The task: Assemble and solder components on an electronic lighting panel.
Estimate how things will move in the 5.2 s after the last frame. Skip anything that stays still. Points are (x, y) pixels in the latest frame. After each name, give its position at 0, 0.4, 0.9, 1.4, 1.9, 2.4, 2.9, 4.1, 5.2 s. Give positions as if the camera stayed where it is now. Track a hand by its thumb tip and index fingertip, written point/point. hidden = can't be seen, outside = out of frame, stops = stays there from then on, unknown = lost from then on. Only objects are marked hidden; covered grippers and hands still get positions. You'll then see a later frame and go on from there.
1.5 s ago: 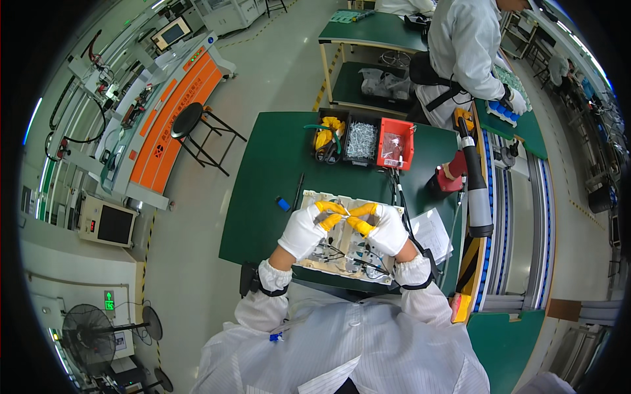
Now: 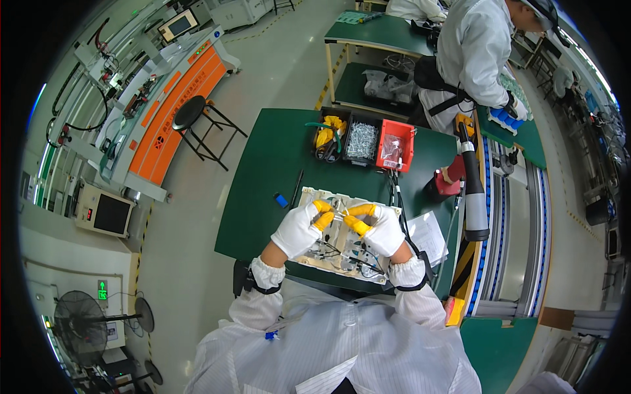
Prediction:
thin black wire with metal terminal: (340, 213) (336, 216) (341, 211) (341, 212) (343, 207) (339, 211) (344, 214) (355, 211) (340, 214)
left hand: (330, 218)/(328, 208) (326, 214)/(325, 204) (332, 210)/(333, 196) (341, 216)/(338, 203) (335, 208)/(330, 202) (330, 215)/(326, 209) (336, 215)/(330, 200) (341, 227)/(340, 216) (328, 219)/(328, 211)
right hand: (348, 223)/(348, 217) (346, 225)/(343, 211) (348, 220)/(345, 215) (347, 221)/(344, 213) (352, 219)/(346, 212) (350, 221)/(344, 215) (351, 217)/(349, 212) (358, 200)/(361, 200) (346, 220)/(343, 219)

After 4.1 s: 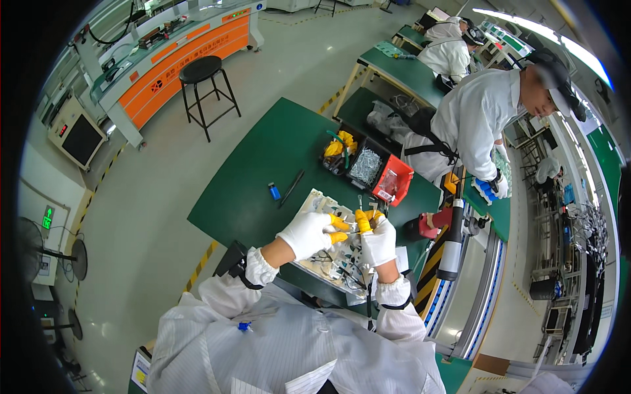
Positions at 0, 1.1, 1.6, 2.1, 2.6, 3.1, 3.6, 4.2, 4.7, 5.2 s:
thin black wire with metal terminal: (353, 227) (346, 225) (344, 225) (341, 221) (345, 220) (340, 226) (343, 217) (347, 214) (348, 219) (347, 221)
left hand: (340, 237)/(340, 226) (335, 226)/(336, 219) (325, 232)/(332, 222) (329, 219)/(336, 224) (336, 223)/(335, 217) (334, 219)/(339, 225) (333, 219)/(334, 214) (339, 219)/(339, 211) (332, 219)/(335, 212) (329, 223)/(333, 212)
right hand: (357, 217)/(358, 218) (350, 232)/(345, 230) (348, 233)/(342, 235) (344, 230)/(346, 225) (350, 229)/(348, 222) (346, 233)/(350, 223) (352, 226)/(348, 220) (359, 223)/(354, 219) (359, 230)/(354, 220) (352, 226)/(348, 222)

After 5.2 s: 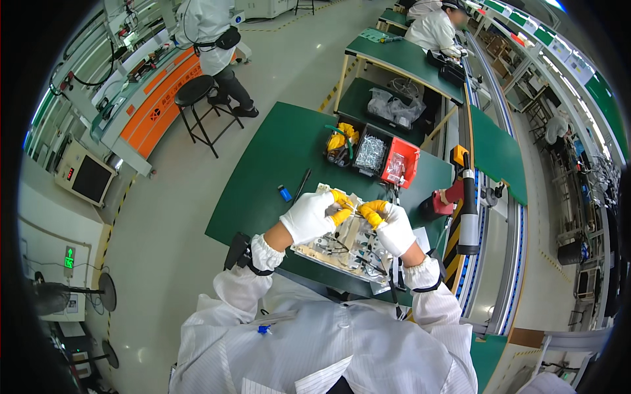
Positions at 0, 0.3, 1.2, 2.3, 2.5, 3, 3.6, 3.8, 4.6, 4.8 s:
thin black wire with metal terminal: (356, 210) (353, 208) (348, 207) (343, 219) (349, 216) stops
right hand: (362, 214)/(358, 210) (362, 214)/(361, 210) (358, 217)/(357, 209) (352, 224)/(345, 221) (356, 227)/(349, 225) (358, 224)/(360, 214) (357, 216)/(359, 212) (356, 218)/(359, 213) (365, 220)/(362, 212) (361, 223)/(360, 215)

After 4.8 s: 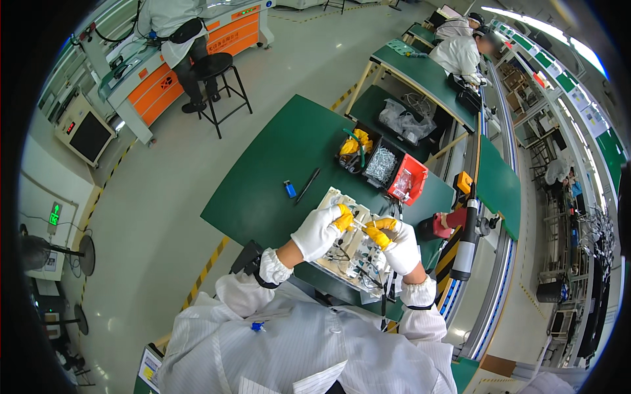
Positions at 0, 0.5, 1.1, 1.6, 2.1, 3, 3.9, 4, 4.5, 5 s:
thin black wire with metal terminal: (360, 226) (355, 226) (354, 237) (353, 227) (355, 225) (349, 221) (344, 220) (345, 219) (348, 221) (352, 219)
left hand: (346, 219)/(348, 220) (338, 221)/(342, 217) (342, 262)/(336, 253) (348, 246)/(341, 239) (345, 256)/(340, 238) (339, 257)/(333, 239) (386, 167)/(383, 164) (385, 168)/(382, 166) (384, 166)/(381, 163) (345, 200)/(347, 192)
right hand: (370, 235)/(369, 226) (361, 234)/(361, 230) (361, 225)/(366, 227) (359, 225)/(368, 227) (358, 234)/(361, 229) (357, 227)/(358, 220) (340, 226)/(345, 228) (340, 227)/(345, 228) (342, 227)/(348, 228) (345, 225)/(352, 227)

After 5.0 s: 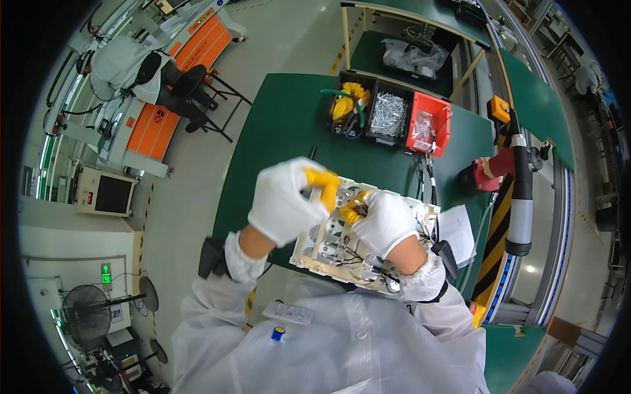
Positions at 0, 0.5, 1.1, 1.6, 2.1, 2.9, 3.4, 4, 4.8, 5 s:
red and grey rivet gun: (519, 174) (519, 174) (519, 174) (518, 149) (432, 219) (367, 174) (375, 174) (413, 211) (521, 172) (518, 167)
thin black wire with metal terminal: (355, 205) (352, 208) (351, 217) stops
small silver rivet: (337, 189) (336, 208) (340, 214) hidden hidden hidden hidden hidden hidden hidden
left hand: (329, 188)/(329, 178) (326, 215)/(327, 203) (333, 233)/(330, 217) (342, 238)/(338, 220) (345, 241)/(339, 228) (350, 244)/(346, 240) (360, 240)/(357, 237) (337, 234)/(334, 232) (353, 215)/(350, 208) (340, 204)/(333, 196)
right hand: (349, 214)/(362, 212) (351, 218)/(360, 214) (431, 202)/(446, 187) (500, 140)/(495, 129) (402, 238)/(402, 220) (374, 216)/(359, 200) (380, 214)/(364, 199) (397, 227)/(388, 214) (512, 148)/(514, 141) (500, 140)/(503, 134)

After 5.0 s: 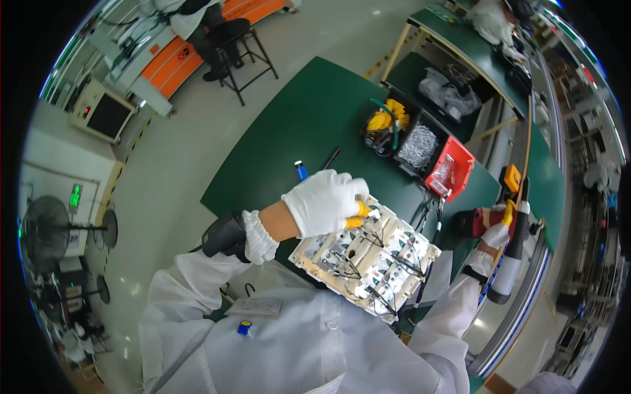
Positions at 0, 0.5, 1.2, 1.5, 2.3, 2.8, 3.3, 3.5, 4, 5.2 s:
thin black wire with metal terminal: (378, 223) (377, 220) (385, 212) (384, 209) (380, 205) (380, 201) (380, 202) (380, 203) (379, 204) (372, 220)
left hand: (358, 216)/(354, 206) (355, 211)/(354, 207) (365, 206)/(372, 198) (370, 206)/(372, 199) (369, 202)/(373, 188) (364, 202)/(372, 196) (363, 204)/(371, 193) (362, 201)/(372, 193) (360, 202)/(369, 194) (419, 158)/(418, 155)
right hand: (505, 208)/(510, 204) (397, 230)/(401, 225) (382, 225)/(381, 220) (380, 222)/(387, 218) (390, 220)/(391, 213) (391, 221)/(390, 213) (383, 221)/(387, 216) (376, 224)/(387, 218) (370, 221)/(375, 214) (362, 223)/(365, 218)

